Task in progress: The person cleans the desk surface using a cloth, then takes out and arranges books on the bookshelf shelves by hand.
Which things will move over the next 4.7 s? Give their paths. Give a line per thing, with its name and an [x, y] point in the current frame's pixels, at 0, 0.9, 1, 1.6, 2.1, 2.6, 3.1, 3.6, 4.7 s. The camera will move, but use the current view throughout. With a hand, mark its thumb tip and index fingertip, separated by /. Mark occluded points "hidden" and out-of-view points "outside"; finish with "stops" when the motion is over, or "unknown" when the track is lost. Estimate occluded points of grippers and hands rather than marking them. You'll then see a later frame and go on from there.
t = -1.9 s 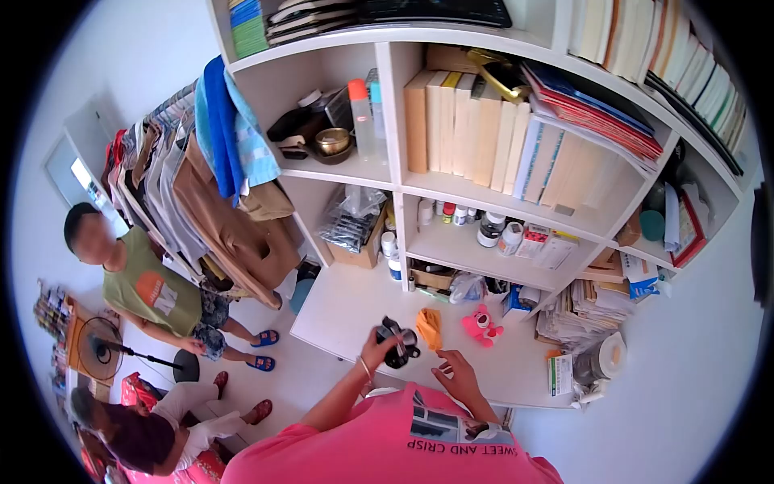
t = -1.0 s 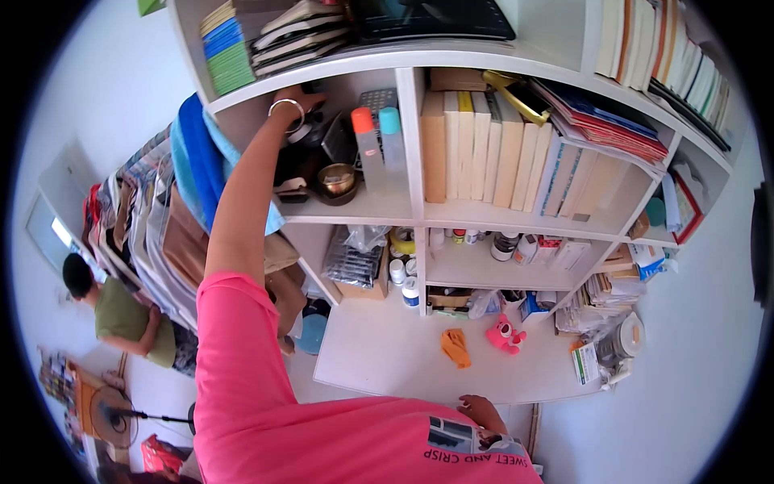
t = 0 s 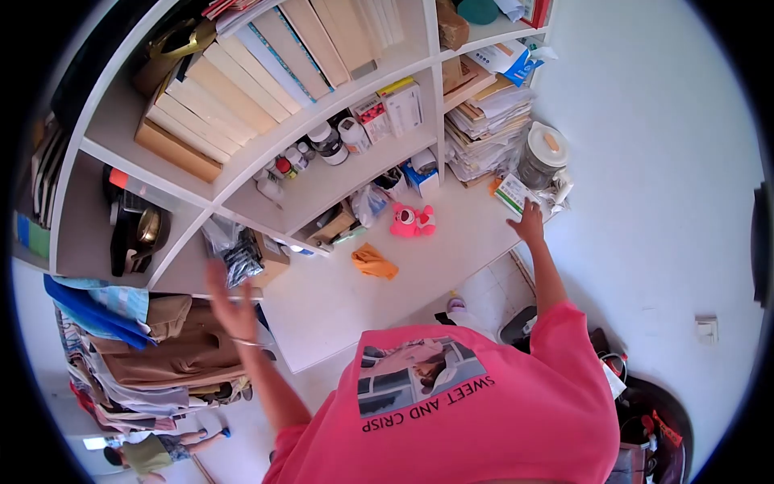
white and green medicine box: [516, 196] [440, 281] [437, 292] [399, 299] [380, 240] [377, 200] [380, 186] [380, 186] hidden
small clear plastic wrapper: hidden hidden hidden [495, 179] [431, 222] [401, 192] stops
pink plush bear: [412, 220] [412, 220] [412, 220] [412, 220] [412, 220] [412, 220] [404, 222] [416, 254] hidden
left hand: [246, 279]/[213, 262] [420, 299]/[399, 284] [423, 301]/[408, 285] [388, 313]/[378, 305] [377, 261]/[370, 254] [370, 214]/[371, 214] [379, 296]/[379, 290] [404, 288]/[386, 261] [225, 232]/[206, 231]
right hand: [508, 221]/[528, 197] [466, 290]/[447, 258] [462, 291]/[441, 260] [486, 183]/[484, 175] [438, 226]/[433, 216] [404, 196]/[402, 183] [421, 230]/[417, 210] [424, 261]/[424, 246] [421, 303]/[418, 295]

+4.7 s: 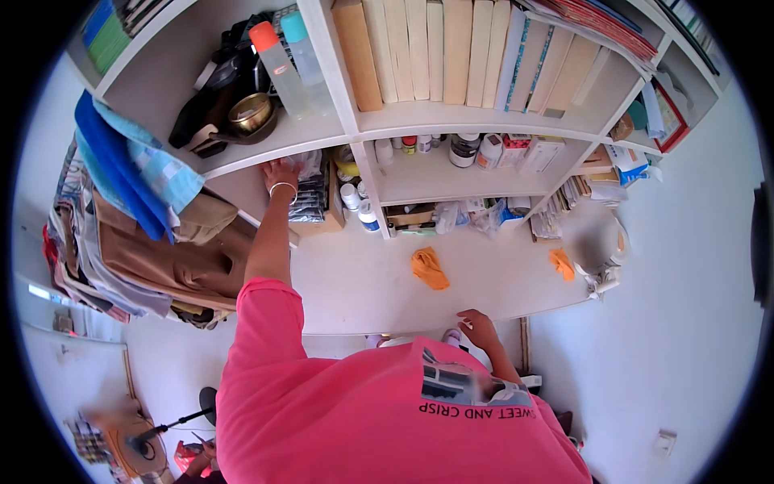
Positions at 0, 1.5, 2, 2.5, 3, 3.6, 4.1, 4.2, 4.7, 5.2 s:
pink plush bear: hidden hidden [336, 282] [321, 275] stops
clear plastic bag: [305, 165] hidden [322, 303] [317, 291] [317, 291] hidden hidden hidden hidden hidden
bag of black sachets: [308, 198] [308, 198] [290, 198] [297, 197] [314, 213] [332, 270] [342, 276] [344, 278] [343, 288] [347, 299]
open cardboard box of medicines: [324, 214] [324, 214] [324, 214] [324, 214] [324, 214] [314, 196] stops
left hand: [301, 165]/[280, 153] [289, 153]/[279, 153] [349, 320]/[340, 286] [295, 218]/[295, 218] [299, 223]/[311, 218] [302, 214]/[290, 213] [303, 206]/[309, 209] [304, 201]/[311, 206] [308, 207]/[315, 213] [312, 208]/[323, 209]
right hand: [461, 324]/[460, 316] [333, 242]/[333, 223] [286, 183]/[324, 173] [304, 185]/[325, 163] [314, 215]/[339, 184] [348, 277]/[363, 245] [357, 283]/[369, 255] [358, 283]/[370, 256] [357, 294]/[369, 261] [359, 308]/[370, 272]

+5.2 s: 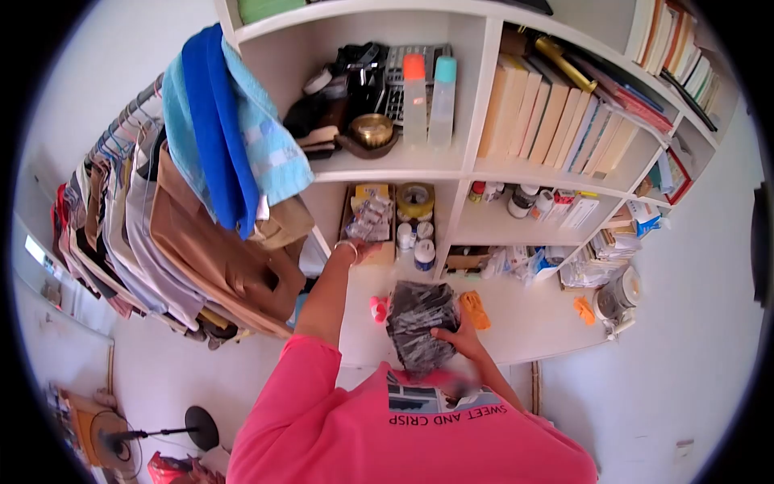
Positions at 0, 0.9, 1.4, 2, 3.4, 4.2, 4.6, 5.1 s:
bag of black sachets: [422, 323] [443, 328] [433, 296] [364, 229] [372, 249] [371, 249] [379, 268] [379, 268]
open cardboard box of medicines: [369, 226] [369, 225] [367, 283] [361, 312] [342, 323] [340, 320] [350, 291] [370, 264]
clear blister tray of vials: [369, 220] [370, 217] [368, 285] [366, 315] [347, 328] [344, 327] [348, 297] [369, 269]
left hand: [365, 243]/[376, 245] [367, 239]/[369, 247] [365, 316]/[372, 318] [364, 346]/[375, 346] [343, 353]/[353, 349] [338, 351]/[348, 347] [350, 323]/[363, 321] [373, 298]/[382, 295]
right hand: [432, 333]/[441, 301] [452, 335]/[463, 308] [446, 303]/[458, 269] [366, 221]/[377, 199] [378, 234]/[398, 228] [364, 232]/[369, 222] [403, 296]/[400, 289] [413, 290]/[412, 279]

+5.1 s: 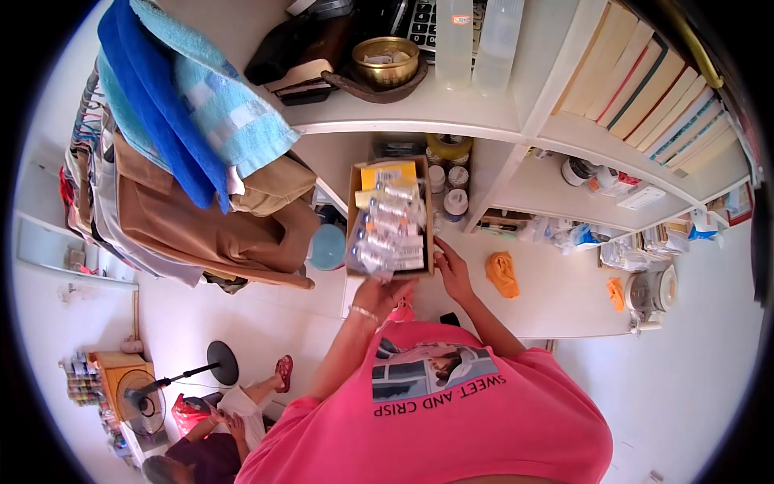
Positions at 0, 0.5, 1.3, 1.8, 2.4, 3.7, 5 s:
pink plush bear: [403, 309] [403, 309] [395, 300] [361, 220] hidden hidden [377, 108]
orange cloth: [502, 273] [502, 273] [502, 273] [502, 273] [502, 273] [500, 253] [583, 371]
clear plastic bag: hidden hidden hidden hidden hidden [398, 387] [379, 317]
open cardboard box of medicines: [389, 218] [390, 169] [388, 172] [396, 175] stops
clear blister tray of vials: [387, 227] [390, 154] [386, 155] [395, 149] stops
left hand: [388, 267]/[400, 259] [387, 173]/[394, 185] [403, 312]/[391, 287] [380, 220]/[358, 210] [390, 132]/[378, 113] [384, 390]/[375, 384] [367, 314]/[363, 302]
right hand: [437, 255]/[437, 238] [431, 242]/[433, 222] [401, 132]/[409, 123] [443, 259]/[441, 251] [501, 313]/[504, 305] [501, 265]/[496, 252] [580, 368]/[580, 365]

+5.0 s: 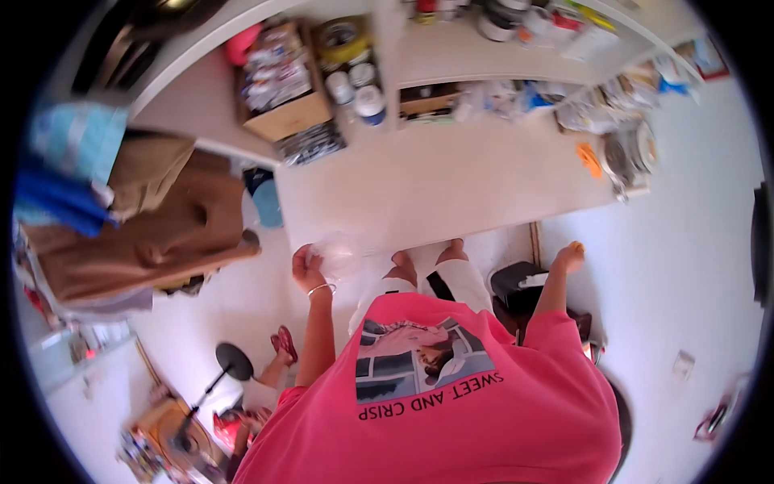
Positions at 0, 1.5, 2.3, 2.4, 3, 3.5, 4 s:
orange cloth: [589, 159] [536, 133] [480, 248] [480, 194] [411, 138] [418, 192] [572, 143]
clear plastic bag: [331, 255] [450, 202] [427, 240] [418, 244] [352, 283] [353, 232] [414, 182]
left hand: [319, 257]/[309, 246] [440, 206]/[426, 198] [414, 248]/[398, 245] [405, 252]/[389, 249] [341, 294]/[327, 293] [342, 238]/[329, 231] [417, 182]/[408, 171]
right hand: [572, 247]/[572, 243] [547, 142]/[542, 139] [479, 216]/[470, 211] [483, 183]/[474, 178] [422, 149]/[415, 144] [422, 205]/[415, 201] [564, 156]/[566, 146]

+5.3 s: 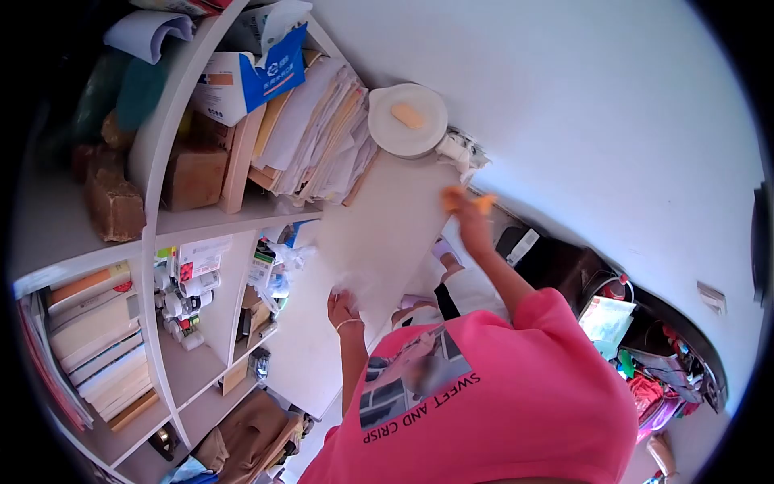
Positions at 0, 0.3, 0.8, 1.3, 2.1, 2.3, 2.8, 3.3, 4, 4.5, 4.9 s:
orange cloth: [466, 201] [497, 201] [451, 119] [456, 165] [464, 167] [464, 167] [464, 167] [464, 167] [464, 167] hidden hidden
clear plastic bag: [353, 290] [346, 270] [336, 267] [345, 294] [368, 296] [348, 312] [340, 317] [329, 344] hidden hidden hidden
left hand: [346, 292]/[337, 286] [338, 280]/[330, 275] [333, 283]/[325, 277] [339, 301]/[332, 296] [355, 300]/[351, 283] [337, 315]/[338, 298] [349, 337]/[329, 329] [337, 353]/[320, 345] [314, 397]/[308, 391] [374, 395]/[371, 394] [381, 397]/[380, 395]
right hand: [457, 215]/[453, 205] [491, 209]/[486, 199] [470, 130]/[468, 126] [455, 155]/[455, 142] [366, 289]/[346, 290] [366, 305]/[341, 313] [344, 303]/[328, 301] [329, 345]/[323, 339] [243, 321]/[239, 314] [294, 349]/[285, 352] [276, 348]/[265, 342]

